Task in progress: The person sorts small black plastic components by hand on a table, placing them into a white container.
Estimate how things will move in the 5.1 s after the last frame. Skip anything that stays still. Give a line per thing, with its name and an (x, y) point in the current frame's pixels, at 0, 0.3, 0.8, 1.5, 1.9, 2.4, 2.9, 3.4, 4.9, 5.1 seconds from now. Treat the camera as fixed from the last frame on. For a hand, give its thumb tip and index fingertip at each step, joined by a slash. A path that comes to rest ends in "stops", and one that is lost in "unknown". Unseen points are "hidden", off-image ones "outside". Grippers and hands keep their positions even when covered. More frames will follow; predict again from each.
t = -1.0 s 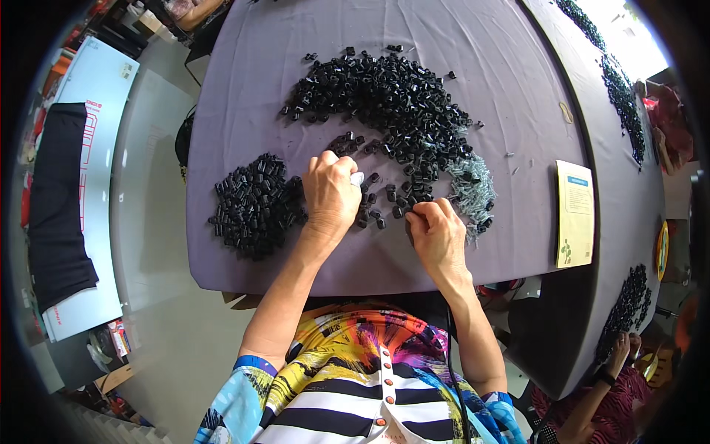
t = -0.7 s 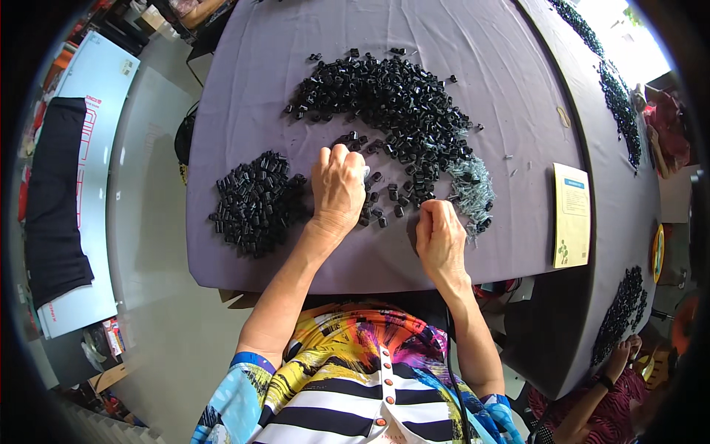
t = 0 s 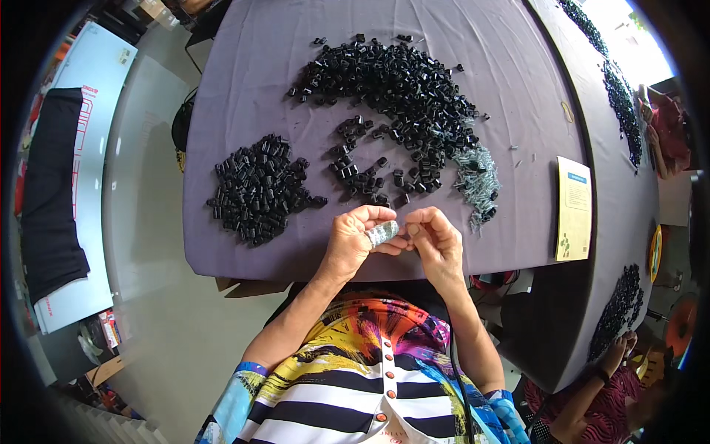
small black plastic clip half: (404, 199) (404, 199) (404, 199) (404, 199) (404, 199) (404, 199) (404, 199) (404, 197) (390, 225) (385, 227)
tiny metal spring: (404, 234) (391, 231) (393, 229) (394, 229) (395, 229) (393, 230) (394, 231) (393, 224) hidden hidden
right hand: (410, 224)/(407, 220) (402, 230)/(400, 226) (402, 230)/(398, 225) (404, 229)/(399, 225) (404, 231)/(400, 225) (399, 232)/(395, 229) (401, 234)/(396, 227) (415, 204)/(407, 192) (392, 229)/(392, 220) (389, 232)/(388, 222)

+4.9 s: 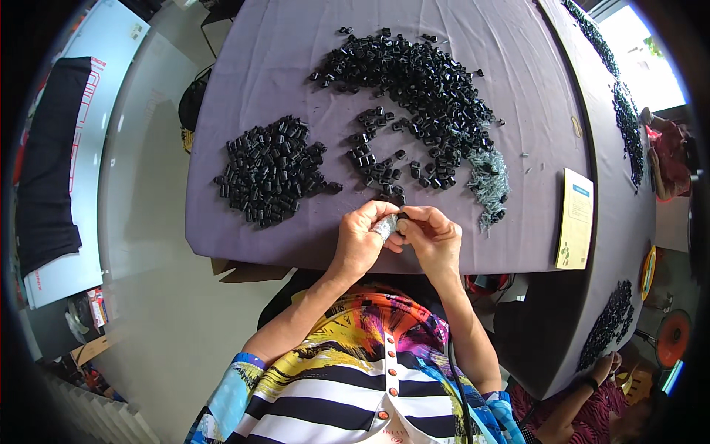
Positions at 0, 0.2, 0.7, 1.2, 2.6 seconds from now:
small black plastic clip half: (402, 218) (397, 219) (395, 229) (394, 239) (398, 232)
left hand: (392, 219)/(400, 213) (391, 223)/(397, 213) (387, 221)/(395, 218) (386, 228)/(394, 227) (389, 222)/(394, 225)

